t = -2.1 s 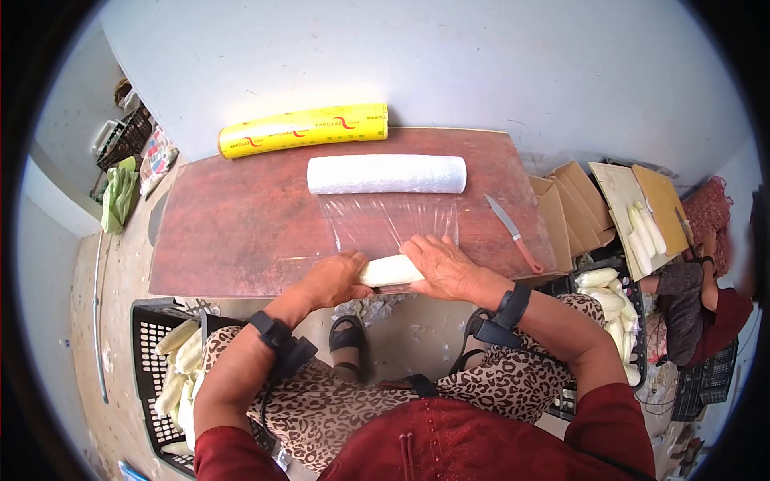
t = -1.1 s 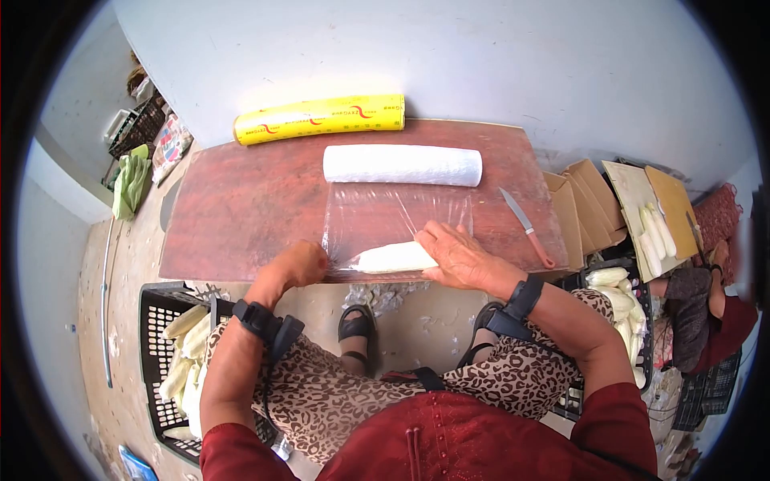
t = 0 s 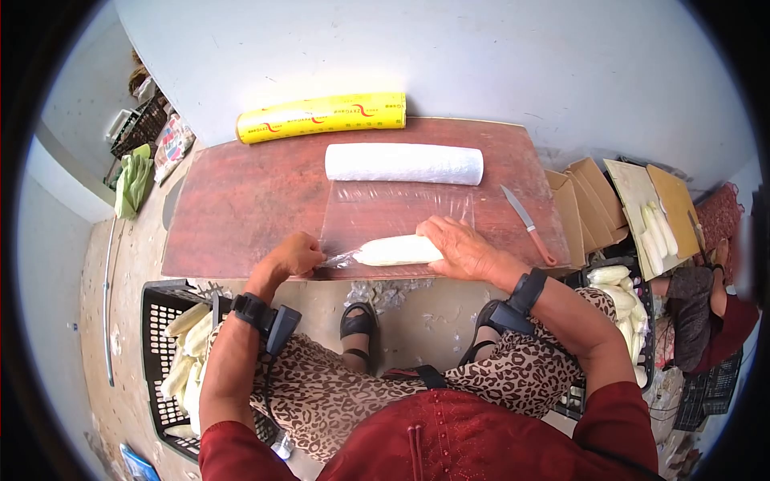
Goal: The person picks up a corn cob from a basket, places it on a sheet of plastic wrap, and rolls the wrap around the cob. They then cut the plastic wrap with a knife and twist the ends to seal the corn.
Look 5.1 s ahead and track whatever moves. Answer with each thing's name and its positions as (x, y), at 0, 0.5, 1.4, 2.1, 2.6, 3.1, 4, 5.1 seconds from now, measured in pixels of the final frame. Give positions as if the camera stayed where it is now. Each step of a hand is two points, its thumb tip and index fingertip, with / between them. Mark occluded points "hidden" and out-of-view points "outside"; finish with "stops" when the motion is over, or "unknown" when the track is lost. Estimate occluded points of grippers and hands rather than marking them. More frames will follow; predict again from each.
left hand: (321, 258)/(314, 264) (319, 256)/(316, 263) (389, 233)/(377, 209) (391, 265)/(373, 239) (368, 267)/(355, 244) (422, 265)/(416, 227) (418, 259)/(412, 228) (413, 261)/(411, 230)
right hand: (435, 264)/(423, 237) (436, 264)/(427, 232) (433, 254)/(430, 231) (438, 257)/(437, 227) (440, 256)/(440, 230) (442, 252)/(438, 228) (477, 236)/(474, 232) (520, 237)/(535, 229)

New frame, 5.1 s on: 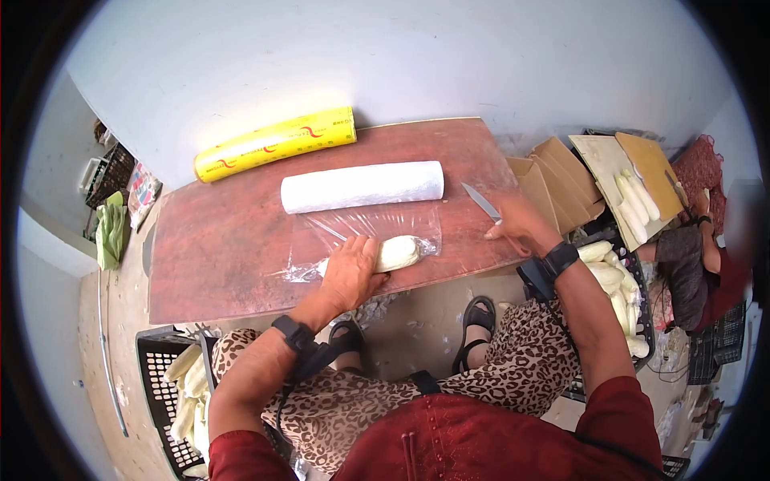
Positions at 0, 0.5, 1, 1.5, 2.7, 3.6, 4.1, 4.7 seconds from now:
knife with reddish handle: (497, 219) (511, 221) (431, 204) (360, 232) (338, 242) (520, 223) (501, 217) (498, 217)
left hand: (383, 277)/(376, 247) (378, 282)/(380, 249) (375, 284)/(381, 246) (366, 285)/(366, 246) (352, 296)/(345, 264) stops
right hand: (491, 233)/(504, 222) (511, 223)/(521, 231) (451, 205)/(457, 204) (374, 230)/(383, 226) (349, 240)/(355, 237) (530, 225)/(531, 220) (501, 219)/(510, 219) (413, 278)/(392, 246)

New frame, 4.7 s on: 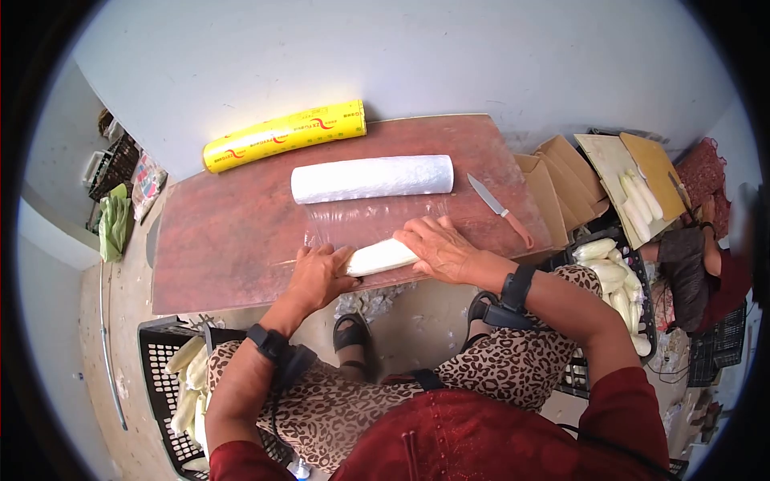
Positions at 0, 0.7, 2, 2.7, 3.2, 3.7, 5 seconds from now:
pale corn cob: (383, 256) (375, 267) (371, 269) (380, 271) (384, 291) (382, 320) (382, 216)
white plastic wrap roll: (373, 178) (373, 178) (373, 178) (375, 183) (370, 179) (363, 167) (364, 159)
left hand: (353, 284)/(350, 253) (322, 276)/(322, 269) (380, 293)/(374, 255) (382, 291)/(373, 262) (385, 310)/(378, 279) (389, 339)/(379, 320) (388, 253)/(397, 245)
right hand: (419, 269)/(399, 236) (416, 282)/(403, 253) (409, 285)/(394, 259) (376, 217)/(358, 183) (368, 196)/(354, 158) (357, 184)/(354, 149) (399, 209)/(373, 180)

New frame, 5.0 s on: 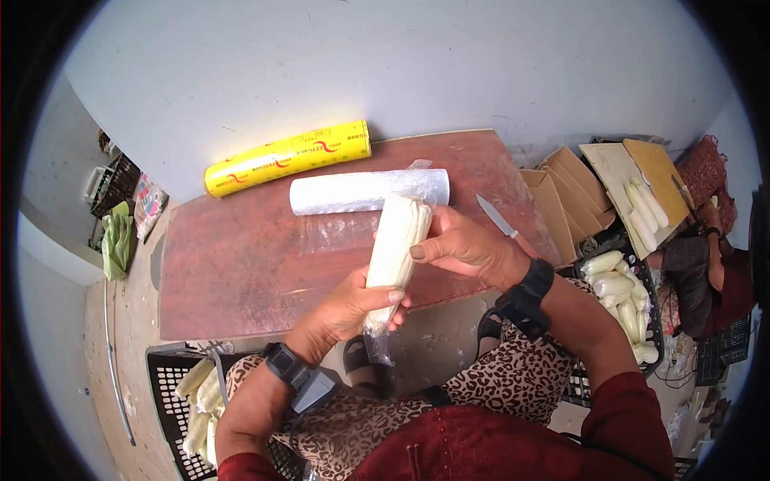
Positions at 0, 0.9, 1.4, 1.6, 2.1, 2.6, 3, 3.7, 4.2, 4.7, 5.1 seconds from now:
pale corn cob: (393, 255) (402, 237) (414, 223) (416, 225) (425, 219) (393, 266) (388, 279) (396, 283) (389, 286) (393, 282) (402, 285)
left hand: (401, 293)/(408, 280) (420, 295)/(406, 262) (412, 291)/(410, 272) (412, 290)/(413, 280) (380, 315)/(386, 301) (414, 300)/(389, 216) (420, 305)/(388, 226) (418, 310)/(400, 239) (408, 311)/(392, 243) (405, 304)/(388, 239) (411, 308)/(395, 242)
right hand: (412, 252)/(382, 217) (422, 225)/(399, 195) (430, 204)/(413, 181) (435, 204)/(417, 181) (440, 205)/(422, 179) (396, 284)/(378, 237) (396, 269)/(381, 246) (419, 230)/(420, 229) (440, 195)/(444, 199) (429, 265)/(428, 251) (429, 251)/(438, 251)

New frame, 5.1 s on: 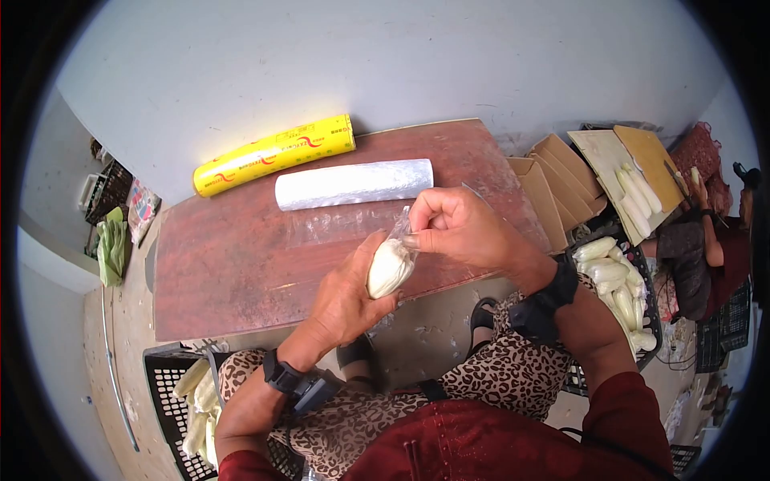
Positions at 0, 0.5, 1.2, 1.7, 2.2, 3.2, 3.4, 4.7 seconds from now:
pale corn cob: (385, 274) (381, 273) (387, 278) (379, 277) (385, 277) (379, 290) (383, 294) (375, 278)
left hand: (395, 297)/(376, 231) (389, 295)/(374, 231) (394, 300)/(384, 234) (390, 299)/(377, 232) (396, 301)/(382, 234) (402, 317)/(395, 246) (404, 329)/(400, 250) (398, 306)/(386, 239)
right hand: (407, 237)/(416, 237) (428, 231)/(421, 228) (424, 259)/(426, 252) (431, 224)/(434, 214) (428, 267)/(426, 245) (416, 236)/(403, 202) (416, 254)/(397, 221) (431, 212)/(425, 208)

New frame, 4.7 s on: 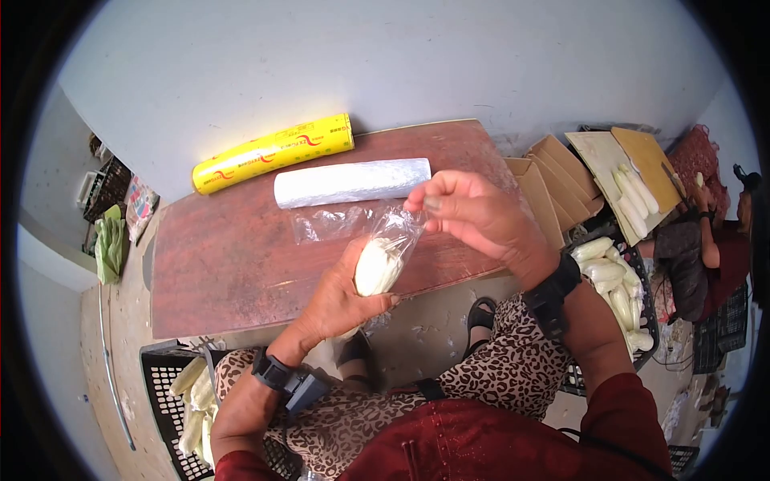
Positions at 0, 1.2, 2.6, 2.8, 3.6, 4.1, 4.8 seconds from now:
pale corn cob: (373, 274) (378, 298) (378, 271) (381, 273) (396, 271) (397, 259) (395, 264)
left hand: (396, 302)/(384, 235) (399, 325)/(404, 260) (401, 299)/(386, 237) (395, 286)/(389, 236) (405, 278)/(410, 242) (401, 253)/(402, 230) (409, 263)/(404, 233)
right hand: (429, 207)/(423, 204) (433, 194)/(434, 186) (410, 231)/(410, 232) (409, 218)/(411, 220) (418, 203)/(406, 201) (419, 197)/(415, 200) (418, 201)/(418, 204)

